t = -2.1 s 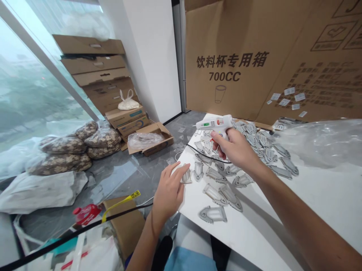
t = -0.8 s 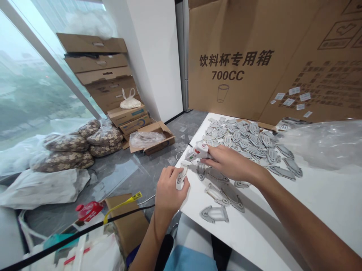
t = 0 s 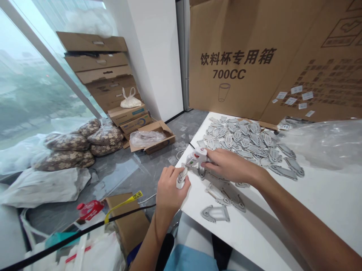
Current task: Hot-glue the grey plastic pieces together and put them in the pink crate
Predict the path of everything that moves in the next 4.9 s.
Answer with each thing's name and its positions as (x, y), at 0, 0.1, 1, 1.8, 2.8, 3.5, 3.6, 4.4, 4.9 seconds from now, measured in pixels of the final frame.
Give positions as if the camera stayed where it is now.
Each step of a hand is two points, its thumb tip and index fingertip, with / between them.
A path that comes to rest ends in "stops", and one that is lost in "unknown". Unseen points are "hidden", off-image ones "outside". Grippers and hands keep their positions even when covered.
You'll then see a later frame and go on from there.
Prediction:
white hot glue gun: (197, 156) (197, 156) (198, 158) (204, 153) (245, 103) (230, 111) (221, 118) (200, 151) (199, 153)
grey plastic piece: (182, 178) (182, 179) (182, 178) (182, 176) (197, 166) stops
grey plastic piece: (217, 194) (217, 194) (217, 194) (217, 194) (217, 194) (182, 181) (178, 174) (184, 176) (183, 178)
left hand: (184, 176)/(186, 171) (184, 176)/(186, 171) (185, 176)/(186, 171) (183, 177)/(184, 171) (210, 198)/(210, 185) (185, 181)/(187, 178) (180, 175)/(180, 173) (188, 176)/(188, 176) (188, 176)/(187, 176)
right hand: (203, 163)/(210, 166) (204, 164)/(209, 166) (204, 165)/(209, 168) (206, 159)/(217, 165) (235, 109)/(236, 119) (223, 120)/(225, 126) (216, 128)/(219, 133) (204, 160)/(211, 163) (203, 161)/(210, 165)

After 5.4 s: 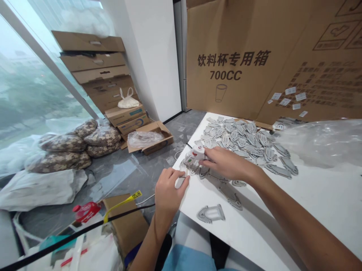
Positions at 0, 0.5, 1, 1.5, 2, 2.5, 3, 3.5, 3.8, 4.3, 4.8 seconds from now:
white hot glue gun: (196, 154) (196, 154) (196, 155) (196, 154) (197, 153) (218, 118) (218, 118) (197, 140) (194, 153) (192, 157) (191, 159)
left hand: (186, 176)/(185, 177) (186, 176)/(185, 177) (186, 176)/(184, 177) (184, 176)/(183, 177) (184, 176)/(184, 176) (188, 180)/(186, 175) (181, 185)/(186, 173) (180, 176)/(178, 169) (180, 176)/(180, 169) (181, 176)/(183, 172) (181, 177)/(182, 173)
right hand: (202, 161)/(210, 165) (200, 161)/(207, 164) (201, 159)/(208, 165) (202, 160)/(209, 165) (203, 158)/(211, 164) (214, 127)/(220, 137) (214, 126)/(218, 136) (201, 149)/(208, 152) (200, 160)/(203, 162) (200, 163)/(205, 164) (204, 165)/(205, 167)

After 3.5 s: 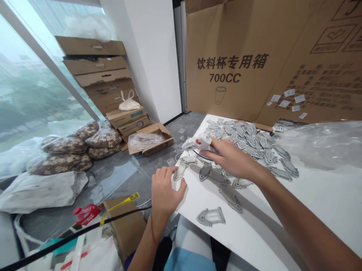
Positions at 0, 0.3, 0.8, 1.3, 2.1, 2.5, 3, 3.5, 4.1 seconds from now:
white hot glue gun: (197, 143) (193, 155) (192, 159) (191, 161) (193, 161) (200, 155) (234, 110) (235, 104) (230, 106)
grey plastic piece: (179, 173) (180, 174) (179, 178) (179, 179) (179, 179) (181, 178) (195, 174) (200, 173) (200, 173)
grey plastic piece: (211, 217) (211, 217) (211, 217) (211, 217) (211, 217) (211, 217) (211, 217) (202, 206) (184, 178)
left hand: (180, 178)/(179, 172) (181, 179)/(180, 171) (181, 179)/(183, 174) (181, 179)/(183, 175) (182, 179)/(182, 174) (182, 178)/(184, 173) (192, 182)/(192, 170) (199, 210)/(206, 203) (179, 181)/(187, 175)
right hand: (201, 152)/(208, 155) (200, 163)/(203, 164) (200, 165)/(205, 167) (204, 167)/(205, 169) (202, 167)/(201, 168) (204, 160)/(211, 166) (227, 117)/(229, 126) (230, 113)/(226, 115) (226, 116)/(224, 116)

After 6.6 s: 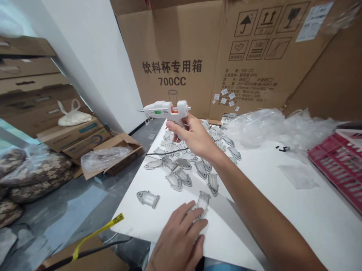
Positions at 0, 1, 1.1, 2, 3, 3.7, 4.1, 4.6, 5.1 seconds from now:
white hot glue gun: (166, 111) (136, 173) (139, 173) (155, 166) (154, 165) (155, 170) (155, 172) stops
grey plastic piece: (148, 199) (148, 199) (148, 199) (146, 187) (146, 183) (144, 185) (143, 187) stops
grey plastic piece: (201, 205) (165, 227) stops
left hand: (196, 233)/(209, 224) (158, 207)/(158, 191) (158, 206)/(155, 189) (149, 205)/(152, 194) (149, 204)/(154, 192) (149, 207)/(152, 193) stops
right hand: (166, 123)/(167, 119) (148, 172)/(149, 172) (152, 172)/(150, 171) (167, 170)/(172, 170) (164, 171)/(167, 169) (166, 175)/(167, 175) (167, 175)/(166, 178) (169, 179)/(170, 180) (167, 179)/(167, 180)

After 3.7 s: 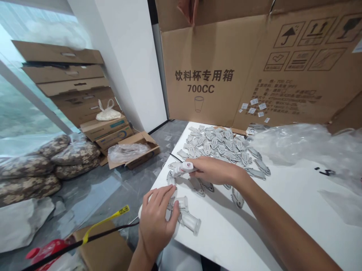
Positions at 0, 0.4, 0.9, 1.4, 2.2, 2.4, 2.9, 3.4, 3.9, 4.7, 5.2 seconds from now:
white hot glue gun: (182, 168) (182, 170) (184, 173) (182, 172) (192, 147) (202, 129) (197, 132) (184, 152) (181, 163) (180, 167) (179, 152)
grey plastic piece: (171, 180) (170, 182) (169, 184) (169, 183) (169, 183) (168, 190) (170, 188) (162, 190) (163, 191) (163, 191) (160, 187)
left hand: (175, 201)/(178, 189) (175, 201)/(178, 190) (176, 202)/(179, 190) (175, 201)/(178, 191) (176, 202)/(177, 191) (172, 201)/(176, 191) (165, 192)/(172, 181) (166, 193)/(168, 185) (168, 193)/(169, 187) (168, 192)/(169, 187) (176, 199)/(177, 193)
right hand: (193, 174)/(194, 175) (193, 175)/(193, 177) (194, 179)/(196, 180) (193, 178)/(193, 179) (194, 153)/(199, 156) (199, 137)/(205, 144) (197, 141)/(204, 147) (189, 158)/(196, 161) (187, 170)/(190, 172) (186, 172)/(188, 174) (180, 162)/(185, 161)

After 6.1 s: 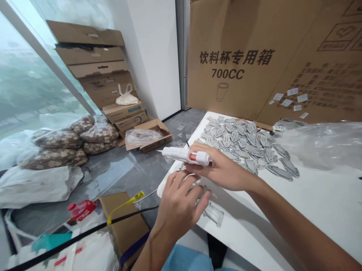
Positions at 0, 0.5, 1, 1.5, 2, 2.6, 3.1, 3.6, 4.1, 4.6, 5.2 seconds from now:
white hot glue gun: (186, 156) (185, 156) (183, 165) (192, 152) (190, 157) (184, 168) (186, 160) (200, 141) (204, 136) (197, 147) (195, 149)
left hand: (205, 189)/(203, 192) (206, 190)/(203, 194) (207, 192)/(206, 197) (208, 193)/(208, 196) (207, 192)/(206, 195) (205, 191)/(205, 195) (207, 192)/(206, 197) (211, 197)/(213, 200) (214, 203)/(217, 204) (211, 197)/(207, 201) (209, 193)/(206, 197)
right hand: (186, 166)/(196, 168) (186, 169)/(195, 168) (187, 180)/(190, 175) (188, 166)/(202, 163) (186, 172)/(196, 169) (187, 180)/(191, 179) (191, 172)/(192, 172) (191, 152)/(206, 153) (197, 145)/(211, 148) (187, 166)/(202, 157) (193, 169)/(199, 157)

